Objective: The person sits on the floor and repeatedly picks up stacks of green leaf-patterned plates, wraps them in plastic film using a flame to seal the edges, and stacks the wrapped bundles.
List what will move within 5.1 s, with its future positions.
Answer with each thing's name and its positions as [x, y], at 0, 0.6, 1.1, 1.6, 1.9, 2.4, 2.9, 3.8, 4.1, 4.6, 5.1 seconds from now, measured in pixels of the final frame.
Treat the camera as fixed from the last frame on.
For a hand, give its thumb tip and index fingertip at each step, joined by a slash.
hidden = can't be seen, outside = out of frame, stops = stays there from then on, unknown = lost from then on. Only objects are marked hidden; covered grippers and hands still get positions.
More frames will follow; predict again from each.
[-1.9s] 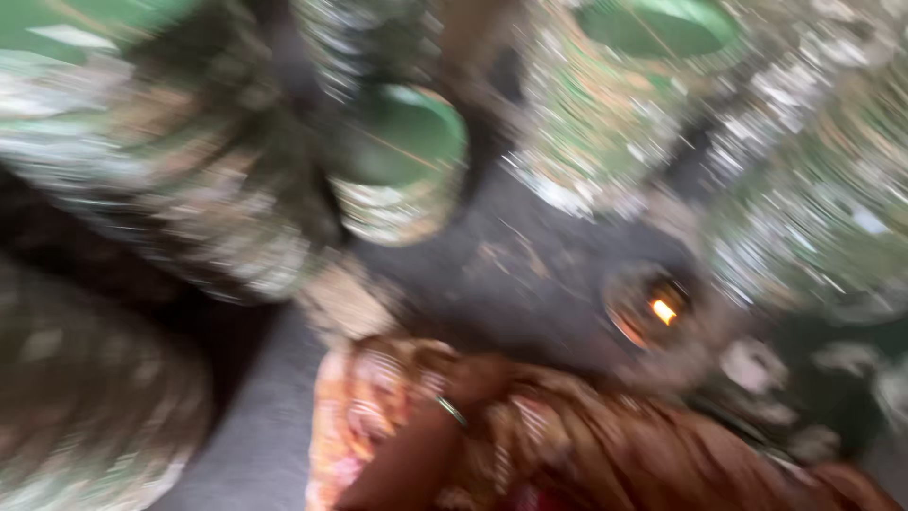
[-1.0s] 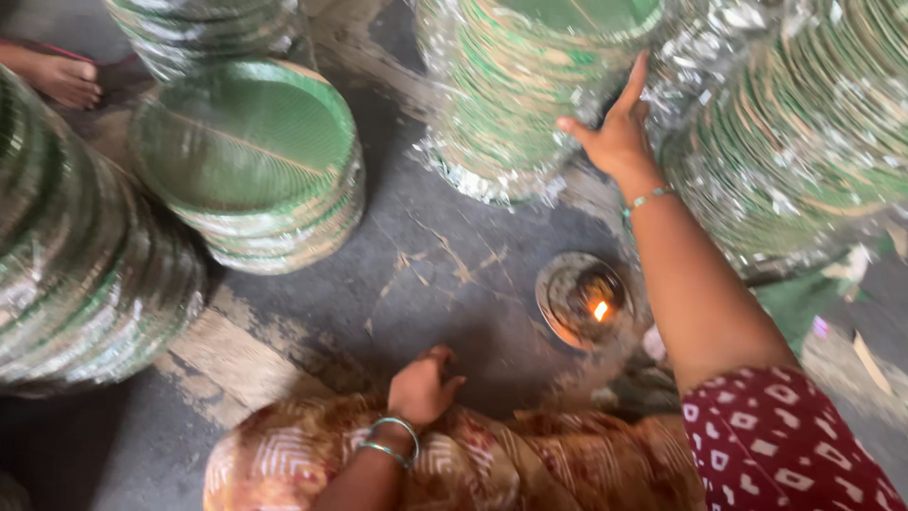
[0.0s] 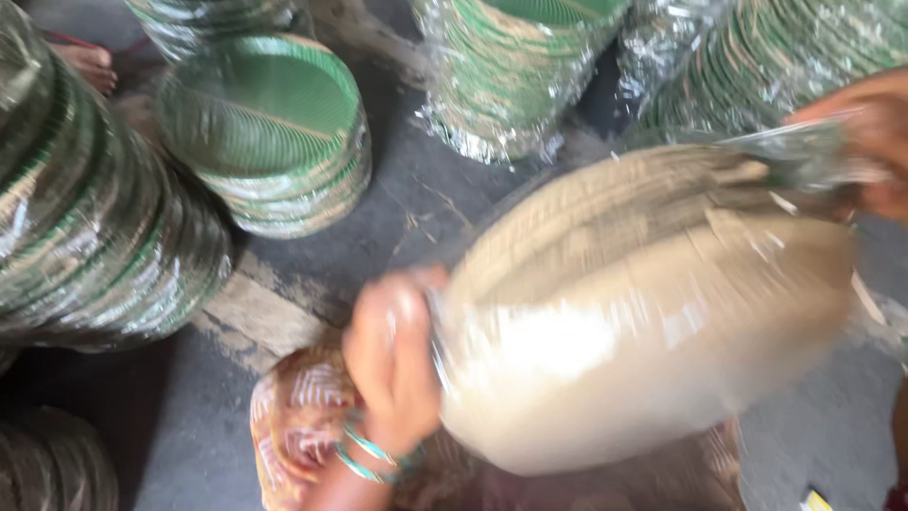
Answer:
plastic-wrapped bundle of green leaf-patterned plates: [645, 305] [450, 209] [441, 222] [448, 228] [453, 228] [589, 366] [461, 259] [496, 290] [506, 280] [526, 292] [534, 298]
left hand: [417, 297]/[432, 279] [349, 295]/[335, 298] [385, 242]/[331, 255] [396, 277]/[400, 304] [402, 276]/[410, 293] [399, 233]/[386, 226] [402, 191]/[401, 184] [472, 209]/[459, 213] [474, 192]/[466, 198] [491, 223]/[497, 220] [474, 208]/[473, 224]
right hand: [689, 153]/[672, 144] [544, 325]/[541, 320] [495, 258]/[522, 260] [521, 273]/[520, 289] [525, 280]/[524, 286] [673, 239]/[664, 241] [552, 248]/[549, 248] [578, 270]/[596, 273] [584, 264]/[597, 258] [572, 246]/[551, 246] [491, 236]/[487, 230]

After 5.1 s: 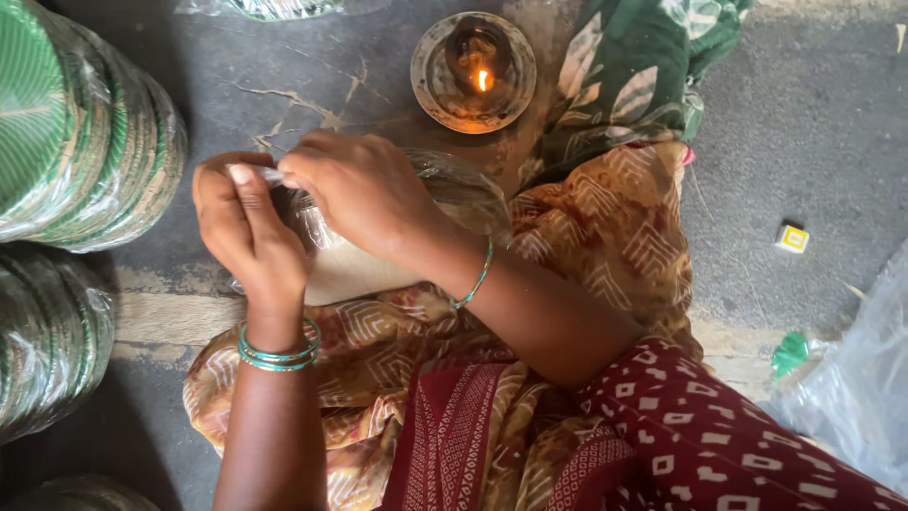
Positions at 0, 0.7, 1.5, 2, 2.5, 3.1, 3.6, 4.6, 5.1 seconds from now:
plastic-wrapped bundle of green leaf-patterned plates: [390, 231] [425, 189] [392, 203] [313, 208] [328, 175] [244, 308] [332, 219] [423, 182] [354, 194]
left hand: [241, 164]/[265, 178] [360, 232]/[319, 209] [309, 227]/[291, 209] [353, 291]/[303, 243] [298, 280]/[300, 277] [71, 317]/[41, 317] [213, 174]/[210, 151] [327, 125]/[325, 130] [243, 142]/[254, 123]
right hand: [301, 179]/[293, 173] [515, 118]/[509, 115] [492, 148]/[494, 138] [479, 134]/[459, 102] [463, 219]/[465, 217] [454, 123]/[441, 117] [461, 107]/[459, 119] [509, 112]/[524, 100] [440, 163]/[420, 135]

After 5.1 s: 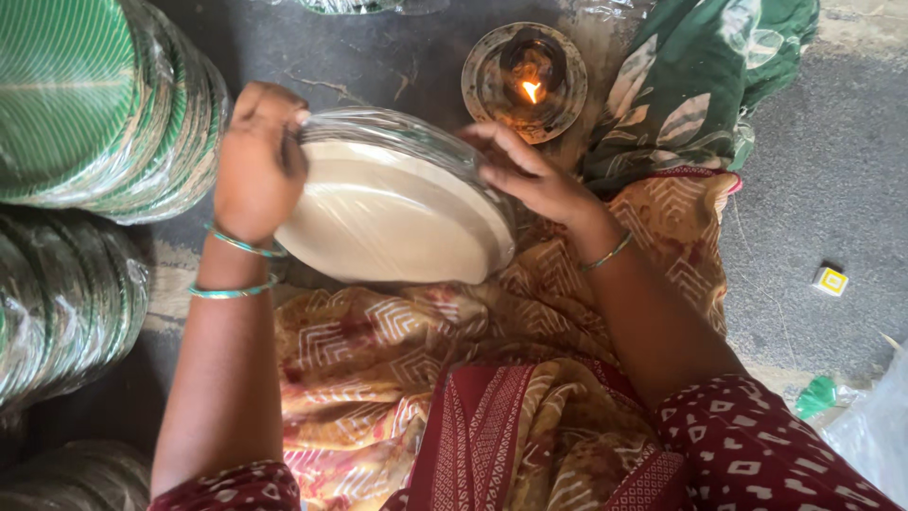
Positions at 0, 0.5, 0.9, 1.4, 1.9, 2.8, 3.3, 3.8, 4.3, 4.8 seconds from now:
plastic-wrapped bundle of green leaf-patterned plates: [397, 196] [403, 242] [484, 190] [455, 189] [425, 201] outside outside stops
plastic-wrapped bundle of green leaf-patterned plates: hidden hidden hidden hidden hidden hidden outside outside [383, 183] [331, 144]
left hand: [287, 133]/[300, 116] [347, 140]/[344, 143] [347, 190]/[375, 210] [384, 212]/[358, 204] [340, 218]/[316, 177] [88, 211]/outside [209, 157]/[146, 120] [246, 98]/[200, 61] [143, 155]/[184, 149] [298, 286]/[271, 272]
right hand: [476, 171]/[458, 141] [387, 174]/[385, 163] [560, 104]/[557, 98] [547, 125]/[545, 128] [541, 158]/[527, 127] [191, 152]/[149, 102] outside outside [524, 19]/[517, 21] [503, 197]/[509, 195]

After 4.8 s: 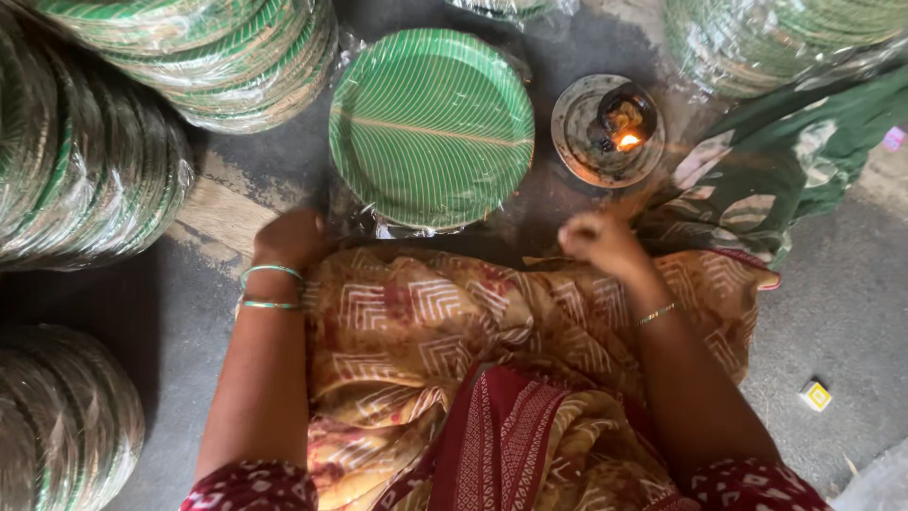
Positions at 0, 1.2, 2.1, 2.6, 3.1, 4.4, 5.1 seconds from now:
plastic-wrapped bundle of green leaf-patterned plates: [431, 131] [442, 149] [459, 139] [506, 219] [519, 216] [554, 223] [506, 210]
left hand: [350, 245]/[326, 224] [380, 215]/[392, 231] [350, 120]/[345, 97] [471, 129]/[467, 127] [490, 119]/[483, 119] [475, 243]/[444, 232] [439, 187]/[389, 171]
right hand: [561, 234]/[565, 235] [536, 198]/[528, 207] [572, 167]/[562, 170] [600, 195]/[599, 185] [613, 183]/[631, 184] [653, 177]/[649, 174] [605, 186]/[606, 178]

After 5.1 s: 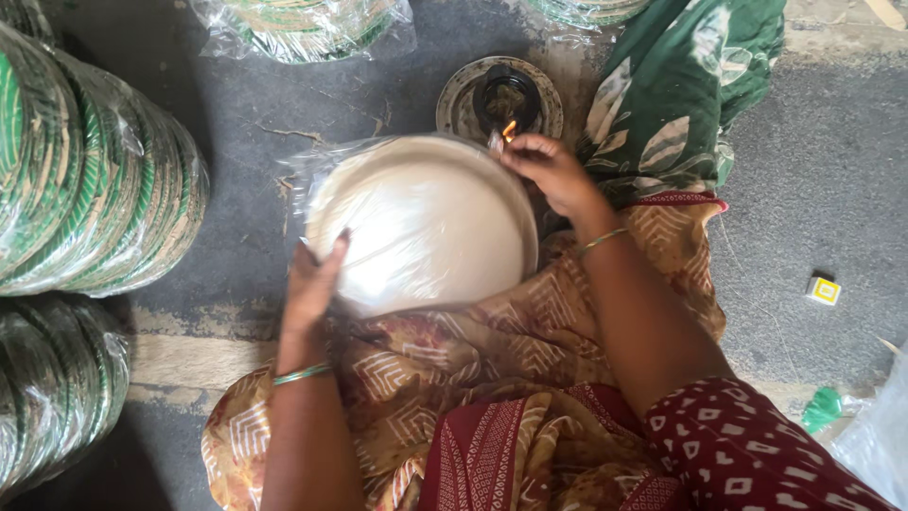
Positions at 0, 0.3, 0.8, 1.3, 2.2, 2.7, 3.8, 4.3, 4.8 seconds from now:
plastic-wrapped bundle of green leaf-patterned plates: [421, 226] [377, 248] [334, 196] [310, 245] [420, 220] [444, 224] [439, 219] [435, 212] [406, 251]
left hand: [348, 235]/[302, 237] [345, 316]/[257, 254] [298, 292]/[283, 283] [200, 335]/[197, 333] [321, 166]/[319, 165] [350, 156]/[345, 162] [299, 217]/[351, 233] [374, 243]/[348, 225] [345, 285]/[297, 207]
right hand: [506, 158]/[505, 148] [495, 197]/[477, 158] [452, 241]/[454, 221] [481, 185]/[512, 229] [504, 144]/[499, 147] [521, 142]/[531, 132] [508, 117]/[503, 114] [524, 141]/[521, 142] [535, 204]/[500, 172]

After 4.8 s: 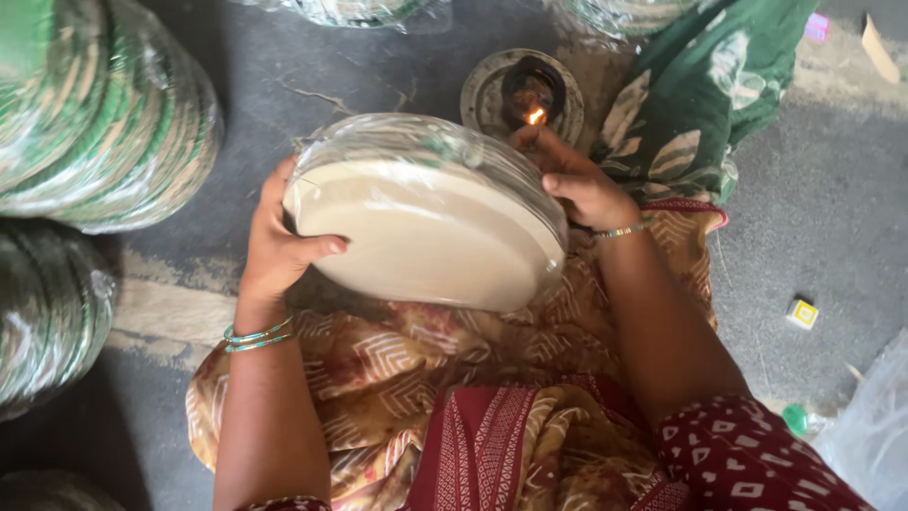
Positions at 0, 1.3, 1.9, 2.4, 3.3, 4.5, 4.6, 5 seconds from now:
plastic-wrapped bundle of green leaf-patterned plates: [426, 213] outside stops
plastic-wrapped bundle of green leaf-patterned plates: hidden outside outside [338, 158] [331, 134] [353, 162] stops
left hand: [350, 245]/[305, 157] [234, 157]/[181, 114] [228, 177]/[170, 144] [38, 147]/[80, 137] [267, 266]/[264, 263] [291, 265]/[260, 247] [292, 267]/[261, 245] [292, 272]/[273, 257]
right hand: [554, 184]/[519, 150] outside outside outside [473, 208]/[474, 178] [464, 225]/[478, 181] [475, 217]/[480, 182] [484, 217]/[485, 212]

